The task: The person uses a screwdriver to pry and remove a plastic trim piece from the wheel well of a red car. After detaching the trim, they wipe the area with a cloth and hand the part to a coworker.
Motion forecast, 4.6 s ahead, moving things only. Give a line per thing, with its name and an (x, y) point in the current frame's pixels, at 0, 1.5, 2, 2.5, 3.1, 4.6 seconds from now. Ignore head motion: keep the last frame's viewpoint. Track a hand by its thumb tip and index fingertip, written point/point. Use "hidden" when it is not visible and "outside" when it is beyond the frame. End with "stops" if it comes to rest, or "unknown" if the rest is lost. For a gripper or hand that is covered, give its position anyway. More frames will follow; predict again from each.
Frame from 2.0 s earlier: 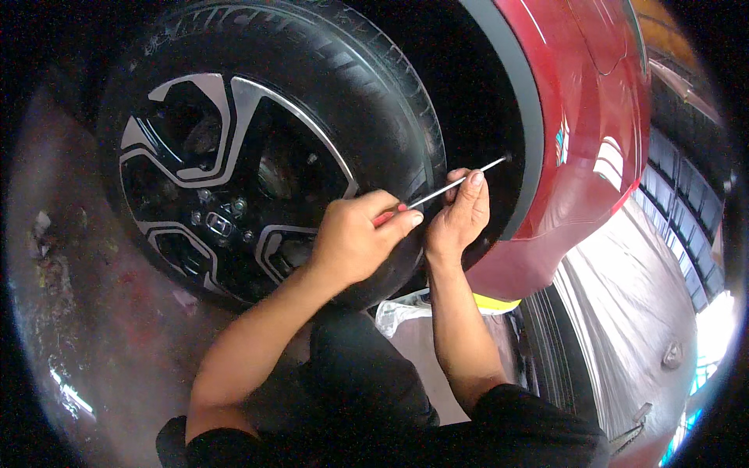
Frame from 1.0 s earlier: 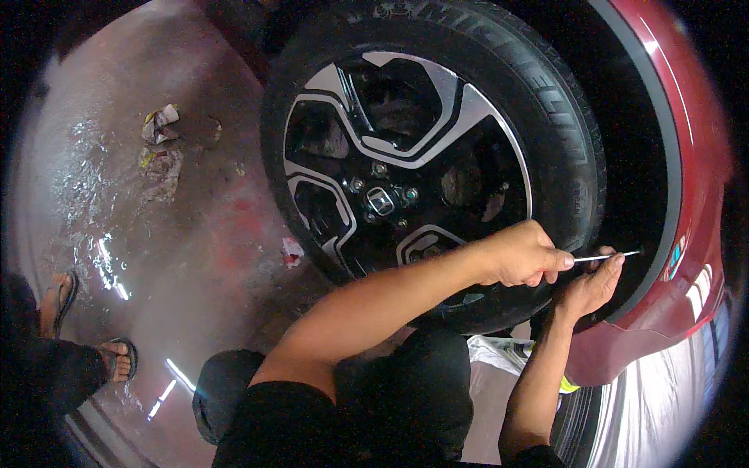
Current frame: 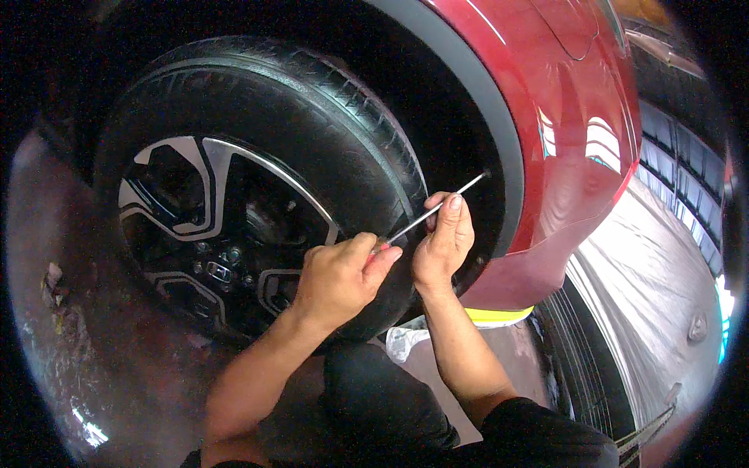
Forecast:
left hand: (393, 251)/(373, 253) (389, 243)/(372, 244) (381, 220)/(379, 256) (391, 230)/(372, 241) (388, 222)/(377, 255) (378, 220)/(383, 256)
right hand: (459, 196)/(429, 205) (455, 191)/(429, 201) (456, 189)/(428, 198) (458, 183)/(431, 192) (450, 183)/(427, 195) (471, 184)/(463, 193)

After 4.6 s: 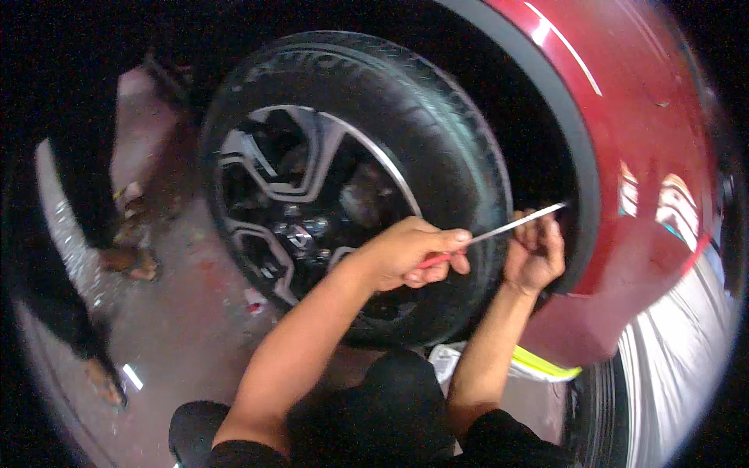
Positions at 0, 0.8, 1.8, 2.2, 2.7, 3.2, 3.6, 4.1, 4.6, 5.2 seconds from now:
red-handled screwdriver: (486, 235) (471, 233) (479, 237) (471, 235) (348, 192) (277, 236) (256, 221) (291, 214) (469, 232) (505, 229)
left hand: (462, 233)/(457, 270) (447, 231)/(444, 267) (463, 248)/(441, 252) (456, 239)/(432, 252) (320, 204)/(329, 234) (254, 255)/(265, 286) (226, 257)/(235, 282) (262, 246)/(266, 272) (433, 241)/(430, 263) (475, 226)/(468, 247)
right hand: (554, 224)/(545, 230) (549, 220)/(535, 234) (521, 210)/(496, 230) (556, 218)/(537, 203) (553, 218)/(542, 200) (576, 242)/(552, 258) (575, 228)/(543, 236) (578, 240)/(549, 238) (540, 199)/(519, 204) (570, 207)/(548, 210)

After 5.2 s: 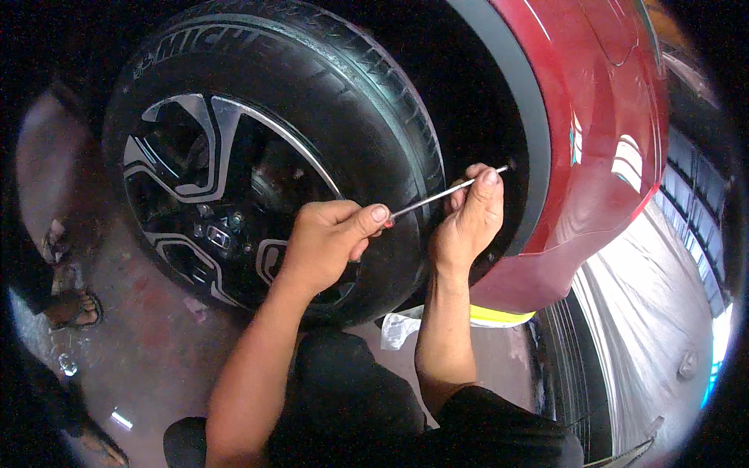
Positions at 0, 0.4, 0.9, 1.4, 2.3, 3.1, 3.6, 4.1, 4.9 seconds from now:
red-handled screwdriver: (419, 204) (418, 206) (423, 210) (429, 202) (392, 221) (133, 249) (108, 250) (92, 276) (59, 274)
left hand: (384, 208)/(381, 227) (386, 206)/(386, 232) (386, 204)/(388, 253) (404, 218)/(373, 241) (367, 228)/(351, 254) (131, 272)/(159, 293) (111, 265)/(131, 279) (100, 279)/(112, 290) (66, 280)/(78, 289)
right hand: (493, 171)/(466, 175) (498, 171)/(470, 172) (504, 175)/(473, 175) (507, 172)/(468, 176) (539, 190)/(519, 216) (287, 296)/(271, 289) unknown

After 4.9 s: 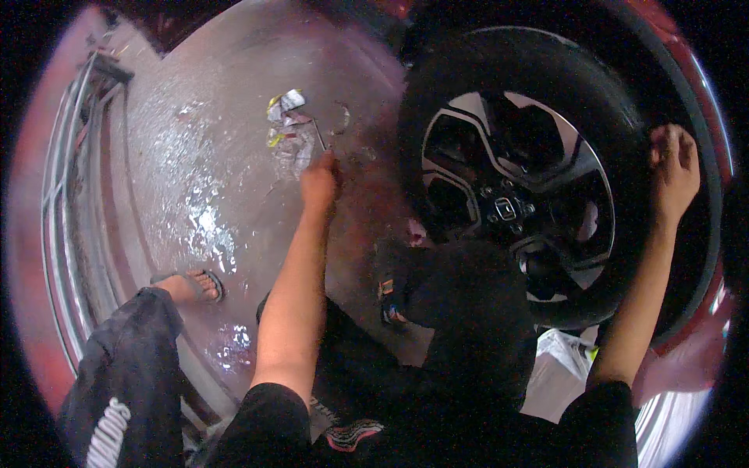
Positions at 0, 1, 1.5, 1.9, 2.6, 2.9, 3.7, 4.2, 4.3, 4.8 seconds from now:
red-handled screwdriver: (323, 144) (226, 187) (217, 201) (228, 92) hidden hidden hidden hidden outside (413, 99)
left hand: (330, 153)/(339, 165) (230, 207)/(230, 205) (229, 219)/(227, 225) (234, 115)/(220, 124) unknown
right hand: (663, 133)/(666, 124) outside outside (206, 198)/(219, 205) (190, 146)/(196, 162) (262, 83)/(258, 95) (370, 107)/(366, 110) (391, 118)/(394, 121) (388, 100)/(394, 99) (460, 76)/(452, 72)

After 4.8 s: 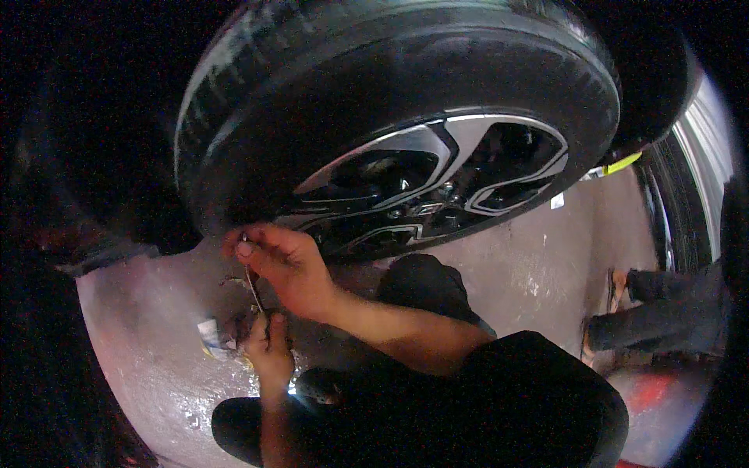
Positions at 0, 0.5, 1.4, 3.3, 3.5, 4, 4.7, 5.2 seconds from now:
red-handled screwdriver: (258, 301) (278, 310) (311, 308) (243, 276) (244, 274) (239, 264) (233, 256) (227, 246)
small metal screw: hidden hidden (290, 244) (171, 242) (168, 239) (167, 224) stops
left hand: (278, 316)/(284, 323) (303, 317)/(311, 319) (334, 331)/(352, 345) (260, 272)/(290, 266) (251, 267)/(286, 262) (240, 257)/(278, 254) (232, 247)/(273, 243) (236, 236)/(273, 242)
right hand: (241, 248)/(230, 248) (264, 229)/(242, 230) (299, 219)/(273, 230) (289, 306)/(285, 260) (297, 313)/(298, 254) (299, 310)/(297, 247) (301, 293)/(301, 238) (288, 272)/(291, 245)

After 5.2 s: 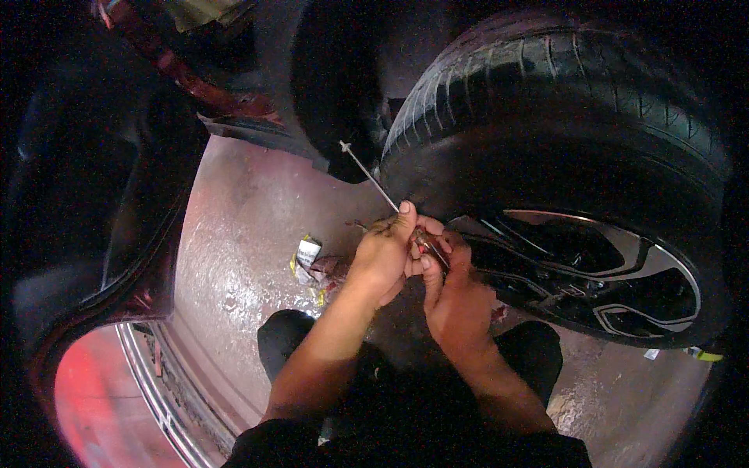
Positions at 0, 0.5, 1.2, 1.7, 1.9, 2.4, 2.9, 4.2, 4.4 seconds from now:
red-handled screwdriver: (393, 205) (402, 207) (408, 211) (409, 209) (410, 204) (414, 206) (409, 201) stops
left hand: (409, 203)/(435, 227) (437, 239)/(437, 231) (432, 241)/(432, 230) (437, 233)/(425, 234) (443, 232)/(426, 230) (429, 229)/(425, 222) (410, 201)/(411, 213) (373, 156)/(381, 159) (366, 155)/(383, 164)
right hand: (433, 261)/(449, 240) (445, 253)/(464, 238) (454, 250)/(438, 272) (440, 255)/(435, 273) (450, 242)/(440, 268) (460, 235)/(437, 266) (434, 252)/(444, 242) (445, 234)/(430, 248) (434, 249)/(440, 238)

